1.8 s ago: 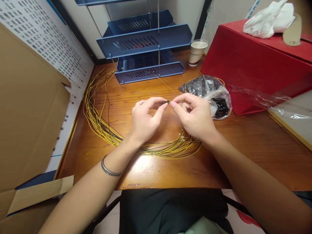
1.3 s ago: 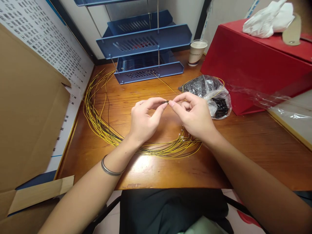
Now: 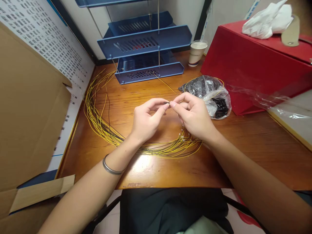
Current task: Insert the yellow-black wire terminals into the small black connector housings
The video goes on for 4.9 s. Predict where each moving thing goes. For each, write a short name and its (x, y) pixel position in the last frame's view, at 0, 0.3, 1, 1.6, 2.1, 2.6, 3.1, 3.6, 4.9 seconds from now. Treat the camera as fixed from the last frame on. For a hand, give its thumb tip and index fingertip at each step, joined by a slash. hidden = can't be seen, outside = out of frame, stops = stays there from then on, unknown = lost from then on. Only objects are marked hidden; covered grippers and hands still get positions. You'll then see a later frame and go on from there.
yellow wire: (175, 92) (175, 93) (178, 93) (179, 95) (180, 94) stops
left hand: (169, 105)/(169, 104) (170, 104)/(168, 103) (168, 101)/(167, 103) (163, 101)/(167, 108) (158, 97)/(160, 104) (155, 96)/(160, 104) (156, 97)/(159, 101) (158, 95)/(158, 100) (159, 92)/(158, 100)

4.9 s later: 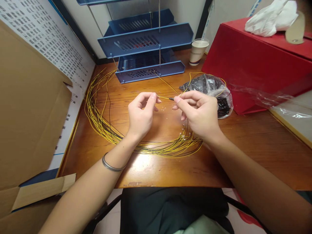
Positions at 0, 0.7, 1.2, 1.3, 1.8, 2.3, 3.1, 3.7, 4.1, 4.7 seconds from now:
small black connector housing: (172, 99) (174, 97) (180, 93) (182, 92) (180, 91) (167, 103) (169, 99) (175, 97) (170, 100) (179, 95)
yellow wire: (183, 93) (184, 92) (172, 91) (172, 90) (171, 89) (173, 99) (161, 98) (160, 97) (158, 100) (161, 98)
left hand: (160, 91)/(158, 99) (157, 91)/(156, 102) (117, 80)/(122, 87) (103, 80)/(110, 84) (123, 76)/(130, 83) (158, 92)/(164, 106) (151, 90)/(158, 102) (130, 92)/(129, 100) (150, 87)/(157, 108) (145, 95)/(147, 106)
right hand: (173, 98)/(176, 102) (174, 96)/(178, 100) (182, 92)/(184, 96) (184, 91)/(185, 94) (182, 91)/(184, 94) (165, 104)/(171, 105) (169, 99)/(173, 102) (176, 97)/(179, 101) (169, 102)/(175, 103) (179, 95)/(184, 96)

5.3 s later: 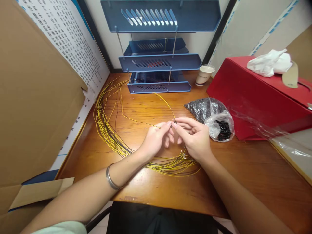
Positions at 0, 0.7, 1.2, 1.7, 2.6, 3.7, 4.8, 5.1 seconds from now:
small black connector housing: (175, 122) (183, 117) (175, 117) (173, 118) (176, 118) (178, 117) (176, 118) (174, 119)
yellow wire: (156, 126) (173, 125) (170, 109) (167, 109) (172, 108) (174, 108) (174, 110) (171, 111)
left hand: (174, 121)/(172, 134) (178, 132)/(176, 140) (178, 124)/(174, 131) (178, 124)/(172, 133) (176, 130)/(171, 136) (179, 129)/(173, 133) (179, 129)/(173, 137) (179, 128)/(175, 136)
right hand: (169, 128)/(173, 121) (180, 117)/(182, 117) (173, 120)/(172, 117) (172, 121)/(171, 117) (174, 120)/(174, 117) (177, 119)/(177, 115) (175, 119)/(174, 117) (173, 121)/(172, 118)

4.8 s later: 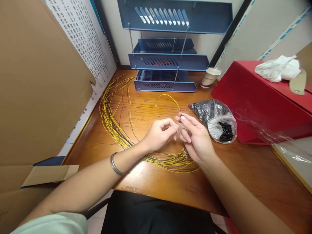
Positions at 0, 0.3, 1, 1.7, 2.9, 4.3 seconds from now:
left hand: (183, 126)/(176, 134) (183, 125)/(178, 133) (186, 125)/(178, 135) (186, 131)/(180, 130) (188, 132)/(180, 142) (186, 126)/(181, 135)

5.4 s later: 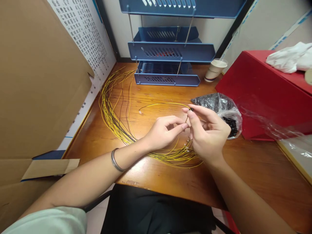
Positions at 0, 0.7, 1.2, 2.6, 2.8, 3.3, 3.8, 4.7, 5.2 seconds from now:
small black connector housing: (190, 110) (184, 113) stops
yellow wire: (181, 105) (176, 108) (176, 107) (177, 109) stops
black wire: (187, 120) (183, 122) (183, 123) (183, 123) (183, 123) (182, 130) stops
right hand: (187, 113)/(187, 106) (181, 116)/(181, 111) stops

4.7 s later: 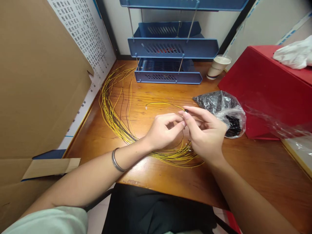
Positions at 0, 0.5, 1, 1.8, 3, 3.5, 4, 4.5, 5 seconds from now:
left hand: (187, 121)/(187, 127) (187, 122)/(187, 127) (186, 121)/(187, 126) (186, 121)/(186, 126) (187, 123)/(187, 128) (188, 124)/(185, 132) (188, 124)/(184, 134) (190, 126)/(182, 137) (188, 124)/(181, 135)

